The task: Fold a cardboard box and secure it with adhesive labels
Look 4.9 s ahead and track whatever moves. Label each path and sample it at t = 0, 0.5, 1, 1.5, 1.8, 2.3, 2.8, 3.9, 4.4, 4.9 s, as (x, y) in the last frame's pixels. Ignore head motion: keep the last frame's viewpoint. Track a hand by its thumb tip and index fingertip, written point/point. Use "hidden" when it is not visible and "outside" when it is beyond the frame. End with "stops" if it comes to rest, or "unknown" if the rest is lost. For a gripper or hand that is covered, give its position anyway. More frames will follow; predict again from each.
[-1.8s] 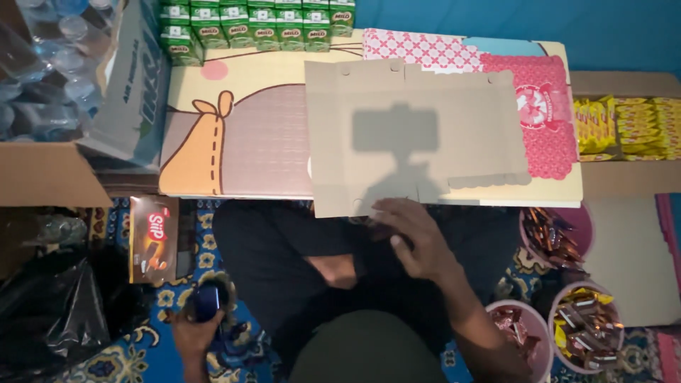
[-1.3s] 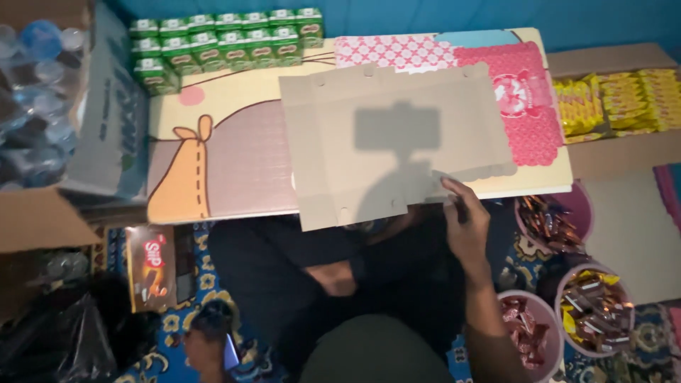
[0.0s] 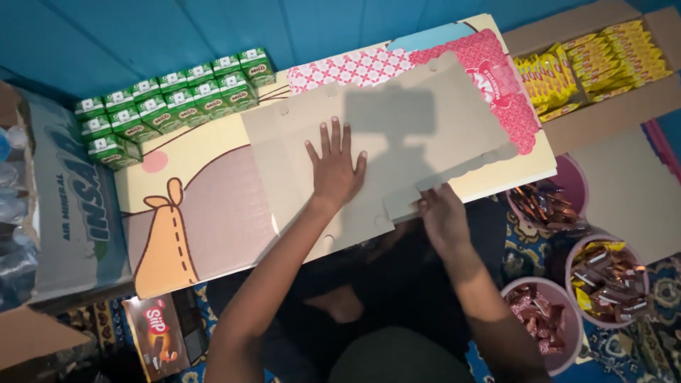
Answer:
cardboard box blank with pink scalloped lid: (378, 156) (384, 141) (383, 135) (378, 143) (378, 144) (375, 144) (382, 139) (375, 142) (378, 141) (391, 134)
left hand: (364, 153)/(348, 127) (365, 136)/(354, 108) (362, 131)/(350, 105) (362, 133)/(350, 105) (364, 136)/(352, 107) (366, 135)/(353, 107) (366, 139)/(355, 110) (383, 179)/(370, 145) (388, 183)/(371, 149) (336, 140)/(317, 102)
right hand: (437, 187)/(436, 179) (407, 168)/(428, 160) (403, 170)/(426, 167) (403, 183)/(407, 169) (399, 177)/(400, 178) (398, 175)/(395, 185) (401, 175)/(416, 167) (402, 173)/(399, 183) (404, 170)/(406, 185) (446, 146)/(449, 129)

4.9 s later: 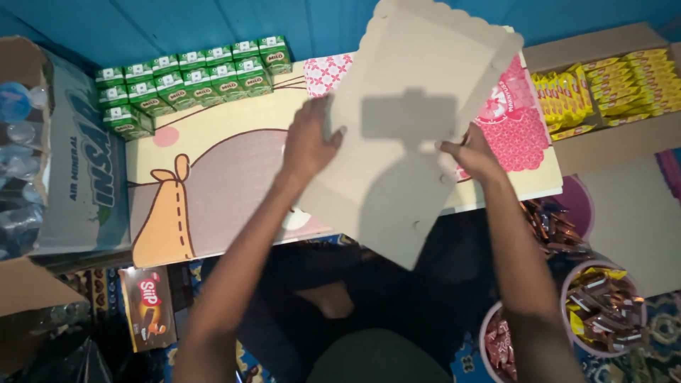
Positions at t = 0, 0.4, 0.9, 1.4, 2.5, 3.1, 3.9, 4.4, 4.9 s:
cardboard box blank with pink scalloped lid: (398, 133) (399, 135) (406, 129) (405, 140) (401, 164) (403, 181) (402, 181) (401, 153) (408, 145)
left hand: (343, 133)/(329, 94) (339, 137)/(331, 101) (356, 131)/(355, 112) (353, 131)/(347, 116) (351, 135)/(349, 120) (351, 139)/(355, 125) (355, 134)/(364, 107) (369, 96)/(344, 82) (389, 144)/(367, 108)
right hand: (451, 151)/(457, 135) (454, 143)/(460, 128) (444, 145)/(454, 104) (458, 142)/(466, 126) (441, 142)/(454, 124) (444, 141)/(443, 129) (443, 143)/(448, 112) (460, 127)/(462, 136) (446, 161)/(443, 168)

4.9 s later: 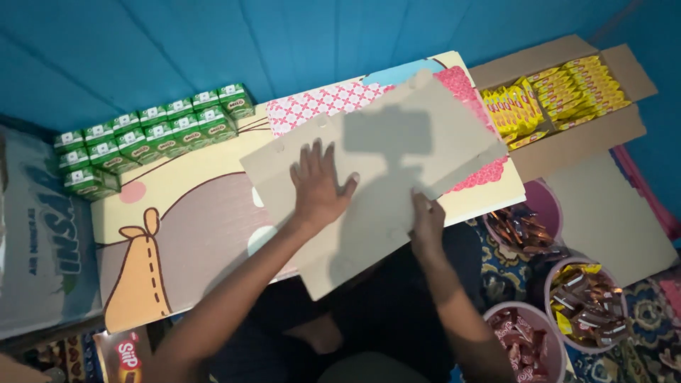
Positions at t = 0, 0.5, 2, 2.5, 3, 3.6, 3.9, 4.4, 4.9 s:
cardboard box blank with pink scalloped lid: (375, 176) (363, 191) (356, 182) (343, 195) (337, 202) (361, 196) (363, 193) (343, 197) (318, 202)
left hand: (355, 178)/(330, 145) (341, 175)/(329, 156) (341, 170)/(333, 145) (342, 171)/(333, 144) (340, 171)/(334, 149) (338, 194)/(331, 166) (344, 216)/(333, 183) (348, 213)/(336, 182) (345, 229)/(339, 200)
right hand: (413, 186)/(412, 192) (377, 206)/(394, 203) (376, 222)/(379, 213) (372, 233)/(369, 223) (365, 234)/(363, 200) (367, 229)/(391, 213) (378, 232)/(394, 219) (368, 236)/(369, 221) (376, 245)/(383, 213)

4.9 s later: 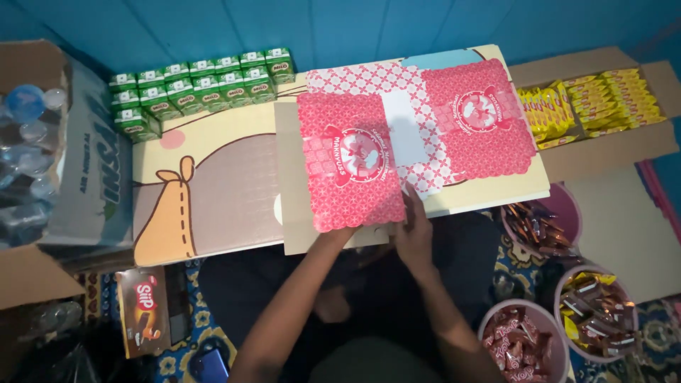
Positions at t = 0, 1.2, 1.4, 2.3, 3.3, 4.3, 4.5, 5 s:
cardboard box blank with pink scalloped lid: (346, 168) (388, 163) (390, 160) (384, 124) (363, 108) (351, 103) stops
left hand: (368, 200)/(365, 172) (302, 293)/(305, 275) (288, 297)/(292, 279) (285, 314)/(291, 298) (296, 237)/(307, 227) (306, 206)/(300, 190) (318, 196)/(313, 182) (293, 167)/(282, 161)
right hand: (398, 215)/(409, 183) (446, 151)/(441, 153) (446, 141)/(446, 140) (439, 114)/(449, 134) (395, 70)/(408, 52) (320, 208)/(321, 196) (325, 203)/(325, 192) (328, 187)/(330, 167)

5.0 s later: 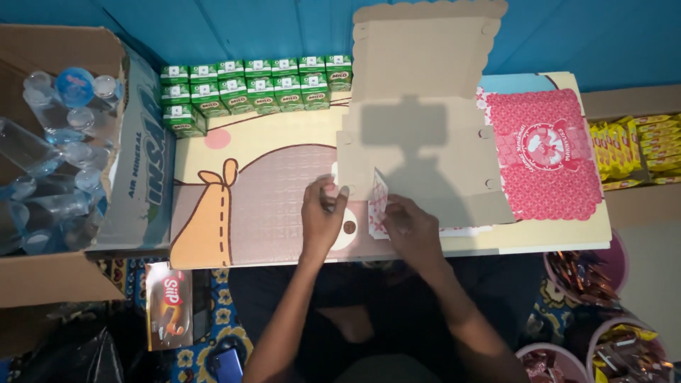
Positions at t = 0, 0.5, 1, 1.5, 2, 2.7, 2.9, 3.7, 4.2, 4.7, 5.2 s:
cardboard box blank with pink scalloped lid: (421, 130) (424, 128) (424, 118) stops
left hand: (346, 191)/(333, 182) (344, 190)/(339, 181) (359, 188)/(355, 179) (363, 191)/(363, 175) (366, 190)/(365, 176) (371, 192)/(369, 178) stops
right hand: (383, 218)/(388, 197) (388, 202)/(387, 185) (389, 194)/(383, 176) (386, 192)/(383, 177) (388, 192)/(386, 180) (385, 191)/(384, 178) (386, 191)/(384, 176) (388, 190)/(383, 176) (387, 188)/(383, 175) (386, 208)/(386, 172) (386, 196)/(390, 188)

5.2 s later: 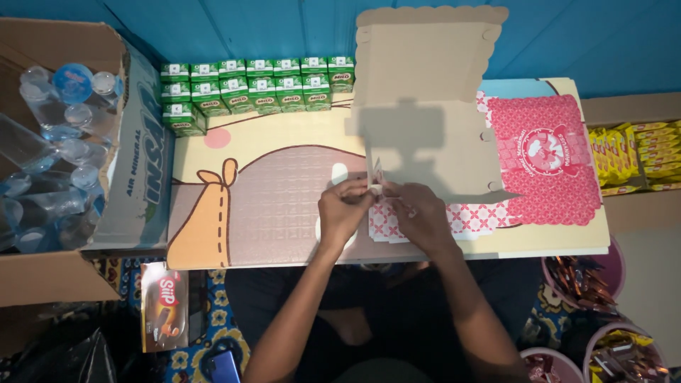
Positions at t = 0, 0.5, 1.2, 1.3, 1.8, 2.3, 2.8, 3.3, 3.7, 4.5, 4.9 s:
right hand: (388, 199)/(392, 191) (391, 201)/(385, 196) (390, 202)/(388, 196) (386, 206)/(388, 195) (385, 201)/(388, 196) (385, 197)/(388, 198) (386, 197)/(388, 197) (393, 192)/(392, 191) stops

